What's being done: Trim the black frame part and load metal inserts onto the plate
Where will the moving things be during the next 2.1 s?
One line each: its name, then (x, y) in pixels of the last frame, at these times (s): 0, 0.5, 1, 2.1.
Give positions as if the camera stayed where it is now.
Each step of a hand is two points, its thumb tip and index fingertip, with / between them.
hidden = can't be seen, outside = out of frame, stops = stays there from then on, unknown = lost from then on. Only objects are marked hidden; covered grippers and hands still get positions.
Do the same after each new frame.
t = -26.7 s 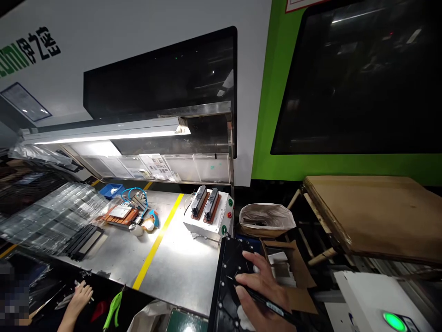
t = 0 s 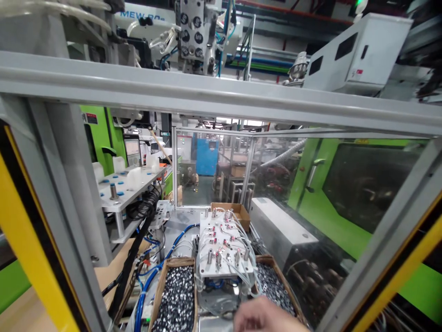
right hand: outside (242, 249)/(235, 249) (245, 250)/(234, 257) (235, 252)/(239, 253)

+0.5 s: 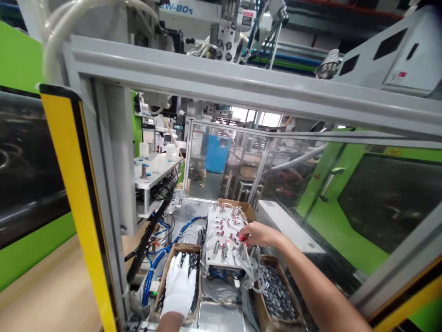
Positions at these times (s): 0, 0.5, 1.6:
left hand: (188, 271)/(190, 261) (182, 280)/(193, 263) (185, 282)/(196, 266)

